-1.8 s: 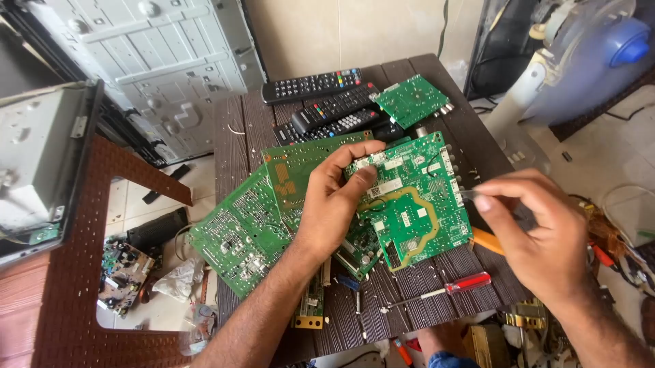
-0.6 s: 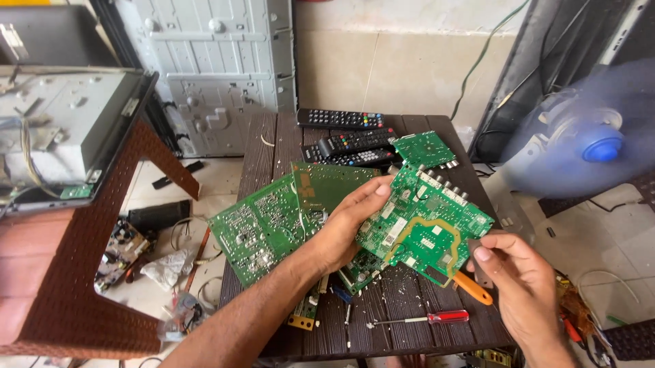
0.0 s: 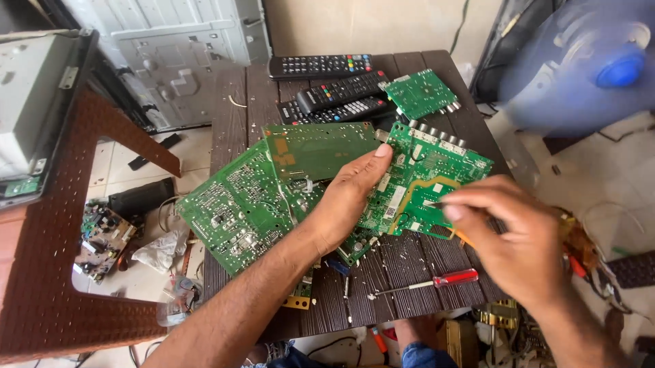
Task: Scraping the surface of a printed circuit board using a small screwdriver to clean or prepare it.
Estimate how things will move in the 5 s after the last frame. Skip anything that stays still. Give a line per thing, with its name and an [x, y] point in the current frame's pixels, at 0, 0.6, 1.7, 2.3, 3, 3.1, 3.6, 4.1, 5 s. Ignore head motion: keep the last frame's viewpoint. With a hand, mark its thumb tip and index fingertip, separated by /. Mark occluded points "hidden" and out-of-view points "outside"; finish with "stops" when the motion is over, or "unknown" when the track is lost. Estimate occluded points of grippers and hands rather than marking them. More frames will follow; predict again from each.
green circuit board with connectors and barcode label: [428, 184] [420, 172] stops
small flat metal scraping blade: [438, 205] [404, 190] [406, 190] [405, 193] [405, 194] [406, 193] [406, 193] [406, 191] [405, 188]
left hand: [387, 151]/[394, 143] [375, 144]/[388, 135] [380, 145]/[407, 157] [380, 145]/[408, 152] [379, 146]/[406, 158] [380, 146]/[406, 158] [380, 147]/[403, 163] [379, 147]/[405, 154] [378, 146]/[402, 162]
right hand: [450, 208]/[446, 201] [413, 190]/[411, 180] [419, 187]/[413, 182] [418, 189]/[409, 182] [418, 191]/[409, 185] [418, 190]/[411, 183] [418, 192]/[411, 183] [418, 189]/[411, 183] [419, 184]/[410, 179]

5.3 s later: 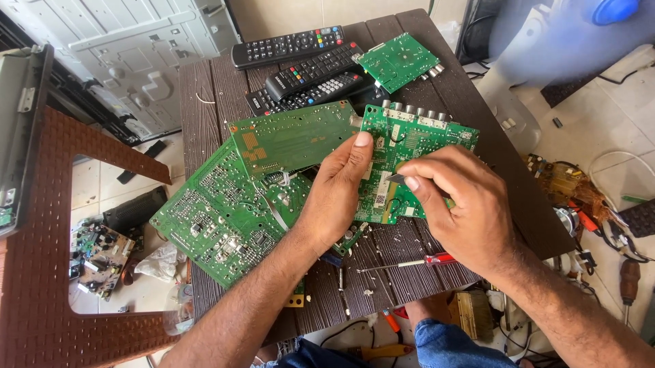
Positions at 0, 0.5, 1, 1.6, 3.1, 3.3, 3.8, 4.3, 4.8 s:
left hand: [365, 137]/[384, 126] [365, 136]/[393, 137] [366, 137]/[395, 144] [366, 137]/[378, 164] [365, 136]/[379, 163] [365, 137]/[394, 141] [364, 137]/[390, 134] [366, 137]/[387, 130] [365, 136]/[379, 165]

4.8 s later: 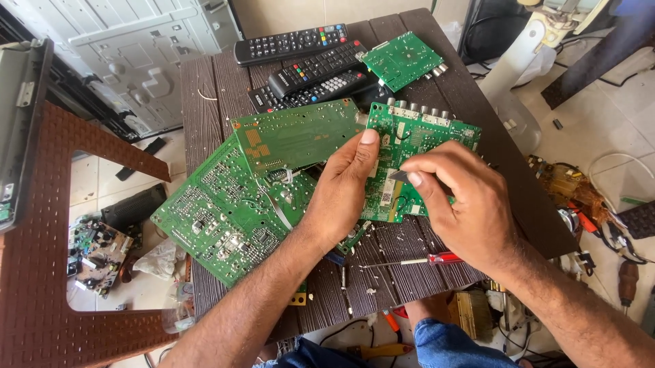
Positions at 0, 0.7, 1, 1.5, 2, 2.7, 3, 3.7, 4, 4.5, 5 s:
left hand: [371, 134]/[383, 164] [371, 136]/[394, 154] [371, 134]/[386, 161] [370, 134]/[371, 166] [372, 134]/[389, 127] [371, 134]/[395, 155] [371, 135]/[395, 132] [371, 134]/[372, 167] [373, 135]/[397, 147] [374, 137]/[375, 169] [374, 136]/[368, 169]
right hand: [414, 173]/[406, 167] [411, 179]/[403, 172] [411, 178]/[403, 170] [413, 177]/[403, 171] [416, 176]/[409, 169] [416, 173]/[407, 166] [417, 173]/[409, 166] [411, 177]/[407, 170] [416, 178]/[410, 174] [413, 178]/[412, 181] [415, 176]/[411, 175]

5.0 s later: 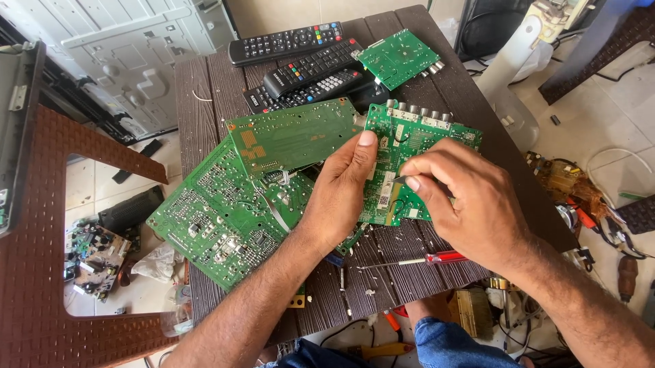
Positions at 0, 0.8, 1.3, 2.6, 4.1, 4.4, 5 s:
left hand: [370, 136]/[365, 169] [370, 137]/[363, 170] [367, 135]/[364, 169] [370, 136]/[369, 173] [369, 136]/[370, 170] [368, 137]/[386, 166] [369, 137]/[394, 143]
right hand: [412, 175]/[408, 175] [412, 177]/[410, 178] [411, 172]/[407, 175] [413, 188]/[407, 184] [411, 182]/[409, 176] [412, 187]/[408, 182] [410, 189]/[408, 185]

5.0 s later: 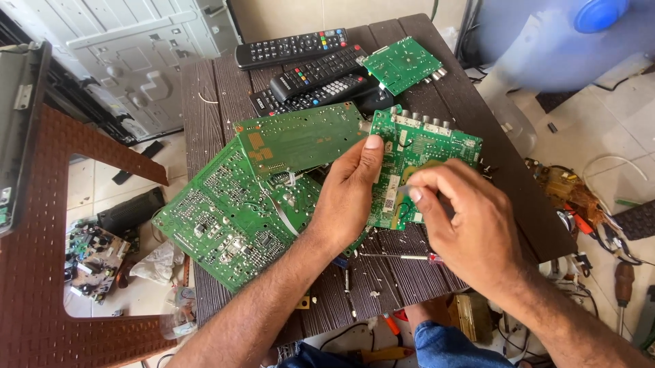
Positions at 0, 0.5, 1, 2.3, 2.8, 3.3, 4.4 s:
left hand: [377, 139]/[400, 146] [377, 140]/[390, 168] [375, 139]/[375, 173] [374, 139]/[380, 172] [375, 139]/[395, 162] [375, 138]/[397, 157] [376, 138]/[390, 133]

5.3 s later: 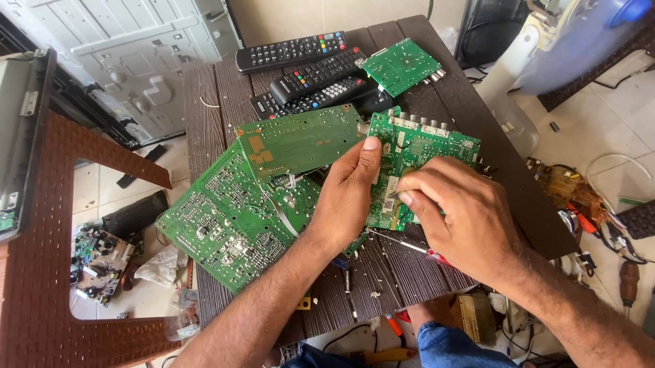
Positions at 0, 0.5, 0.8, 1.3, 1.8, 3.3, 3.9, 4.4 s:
left hand: [373, 141]/[379, 173] [375, 140]/[395, 142] [374, 140]/[386, 133] [374, 140]/[388, 133] [374, 140]/[376, 176] [374, 141]/[368, 174] stops

